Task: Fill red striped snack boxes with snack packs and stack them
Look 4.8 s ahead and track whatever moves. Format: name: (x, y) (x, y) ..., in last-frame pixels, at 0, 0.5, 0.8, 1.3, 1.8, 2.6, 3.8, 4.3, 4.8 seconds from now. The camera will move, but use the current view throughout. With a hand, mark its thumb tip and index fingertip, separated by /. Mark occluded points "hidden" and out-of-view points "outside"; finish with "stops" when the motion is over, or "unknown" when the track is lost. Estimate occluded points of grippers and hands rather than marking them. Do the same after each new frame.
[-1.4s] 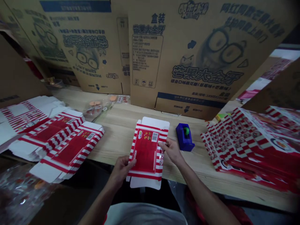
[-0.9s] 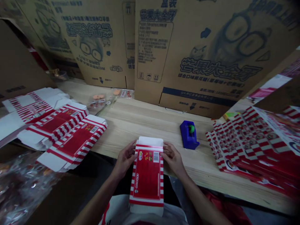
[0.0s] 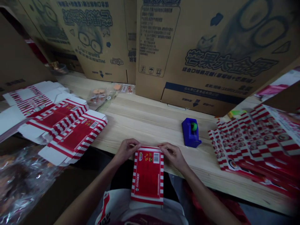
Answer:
red striped snack box: (148, 175) (148, 175) (148, 178) (149, 178) (148, 170) (133, 176) hidden hidden (105, 141)
clear plastic snack pack: (123, 88) (123, 88) (123, 88) (123, 88) (123, 88) (123, 88) hidden hidden (150, 133)
left hand: (141, 146)/(141, 149) (143, 146)/(141, 146) (143, 152)/(142, 151) (142, 152)/(140, 151) (144, 143)/(142, 138) (153, 150)/(152, 150) (72, 139)/(71, 128) (90, 132)/(98, 122) (91, 158)/(101, 129)
right hand: (161, 149)/(159, 151) (159, 147)/(160, 147) (161, 154)/(161, 155) (191, 141)/(192, 139) (200, 142)/(197, 143) (154, 154)/(159, 157) unknown

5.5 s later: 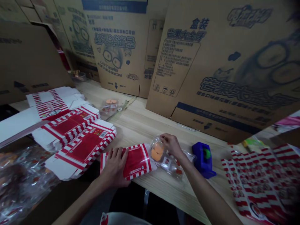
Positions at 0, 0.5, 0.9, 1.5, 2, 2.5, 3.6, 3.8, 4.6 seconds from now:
red striped snack box: (129, 162) (133, 163) (142, 165) (158, 207) (158, 219) (156, 222) (161, 219) (163, 214) (168, 224)
clear plastic snack pack: (169, 159) (162, 157) hidden hidden hidden hidden hidden hidden hidden
left hand: (126, 177)/(128, 150) (135, 182)/(133, 153) (146, 180)/(142, 153) (154, 185)/(151, 164) (154, 180)/(150, 178) (151, 181)/(152, 183) (161, 183)/(158, 179) (163, 184)/(159, 180) (170, 188)/(167, 183)
right hand: (162, 138)/(160, 139) (169, 145)/(166, 141) (165, 161)/(166, 152) (177, 187)/(177, 174) (175, 187)/(177, 181) (172, 187)/(169, 186) (216, 173)/(215, 171) (211, 166)/(210, 168) (202, 183)/(200, 186)

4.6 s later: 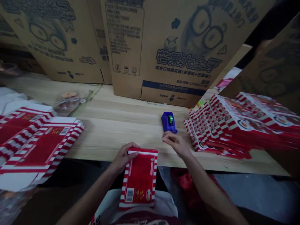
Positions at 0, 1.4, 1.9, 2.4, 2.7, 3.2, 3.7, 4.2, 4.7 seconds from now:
red striped snack box: (42, 148) (36, 150) (40, 150) (40, 143) (100, 141) (133, 146) (131, 165) (132, 168) (133, 171)
left hand: (139, 153)/(137, 150) (71, 137)/(48, 128) (67, 143)/(42, 135) (59, 143)/(33, 121) (107, 149)/(90, 122) unknown

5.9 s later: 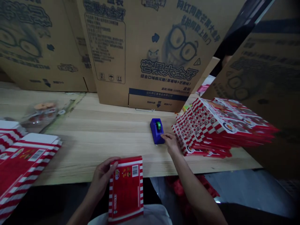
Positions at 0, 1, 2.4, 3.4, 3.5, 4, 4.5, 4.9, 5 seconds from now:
red striped snack box: (126, 189) (102, 201) (98, 150) (104, 154) (102, 155) (96, 161) (94, 170) (103, 163) (105, 164)
clear plastic snack pack: (41, 114) (41, 114) hidden (146, 161) (146, 163) (139, 157) (134, 154) hidden hidden
right hand: (161, 132)/(161, 135) (122, 164)/(129, 166) (106, 137)/(108, 138) (146, 142)/(147, 134) (146, 145)/(146, 137) (127, 152)/(121, 149) (144, 146)/(146, 139) (125, 160)/(135, 152) (127, 160)/(137, 154)

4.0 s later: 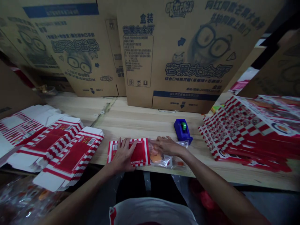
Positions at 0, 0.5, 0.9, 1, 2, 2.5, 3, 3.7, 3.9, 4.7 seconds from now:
red striped snack box: (129, 153) (127, 159) (136, 154) (138, 155) (156, 183) (155, 184) (155, 184) (160, 185) (160, 185) (162, 189)
clear plastic snack pack: (167, 154) (161, 151) hidden hidden hidden hidden hidden hidden hidden hidden
left hand: (133, 165)/(137, 142) (134, 175)/(135, 147) (146, 163)/(133, 141) (147, 162)/(133, 141) (147, 159)/(144, 153) (145, 159)/(146, 158) (146, 160)/(146, 159) (155, 159)/(153, 158) (155, 159)/(153, 157) (160, 161)/(158, 160)
right hand: (155, 148)/(149, 144) (171, 145)/(172, 138) (155, 153)/(163, 148) (157, 154)/(165, 150) (163, 157)/(162, 154) (161, 157)/(160, 156) (163, 159)/(162, 160) (188, 134)/(189, 136) (190, 135)/(190, 137) (182, 149)/(184, 152)

